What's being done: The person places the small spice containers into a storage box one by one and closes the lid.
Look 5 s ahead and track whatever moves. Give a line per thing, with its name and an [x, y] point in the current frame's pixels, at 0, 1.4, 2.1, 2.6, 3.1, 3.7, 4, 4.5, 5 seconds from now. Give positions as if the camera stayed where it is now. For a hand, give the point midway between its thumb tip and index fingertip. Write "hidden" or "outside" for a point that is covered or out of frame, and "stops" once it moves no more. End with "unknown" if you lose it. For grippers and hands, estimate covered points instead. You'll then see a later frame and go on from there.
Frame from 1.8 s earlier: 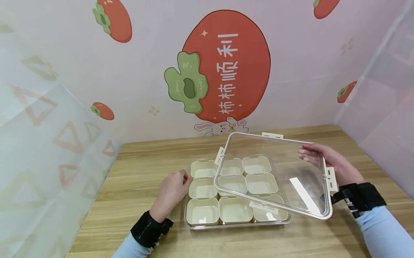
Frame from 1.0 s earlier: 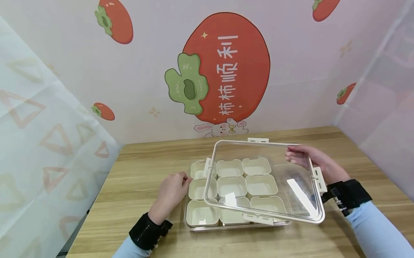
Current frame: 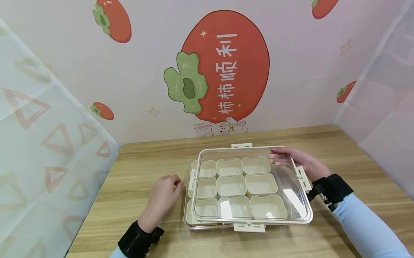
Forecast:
clear storage box lid with cream latches: [250, 184] [236, 187] stops
left hand: [178, 185] [160, 182] [160, 182] [160, 182] [160, 182] [157, 180] stops
right hand: [272, 152] [254, 153] [257, 153] [260, 154] [262, 153] stops

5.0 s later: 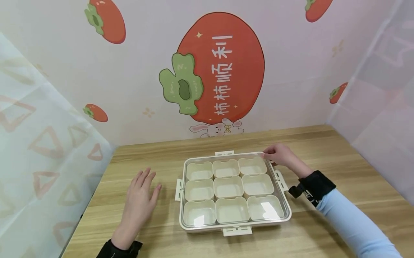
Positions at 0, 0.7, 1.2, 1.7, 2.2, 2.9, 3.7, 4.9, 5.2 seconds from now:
left hand: [153, 181] [153, 182] [154, 182] [164, 180] [175, 179] [179, 179] stops
right hand: [259, 156] [260, 154] [260, 154] [261, 154] [264, 156] [275, 172] stops

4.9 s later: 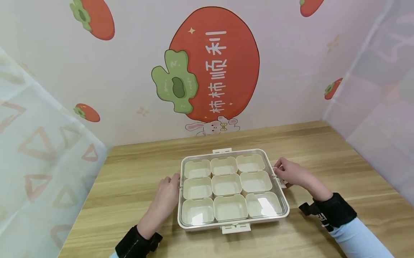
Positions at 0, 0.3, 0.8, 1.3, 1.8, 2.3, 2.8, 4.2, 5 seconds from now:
left hand: [175, 180] [175, 180] [179, 182] [179, 182] [179, 182] [179, 182] [190, 193] [236, 222] [233, 225]
right hand: [272, 171] [273, 171] [269, 176] [267, 175] [269, 174] [268, 173] [268, 168] [226, 157] [226, 157]

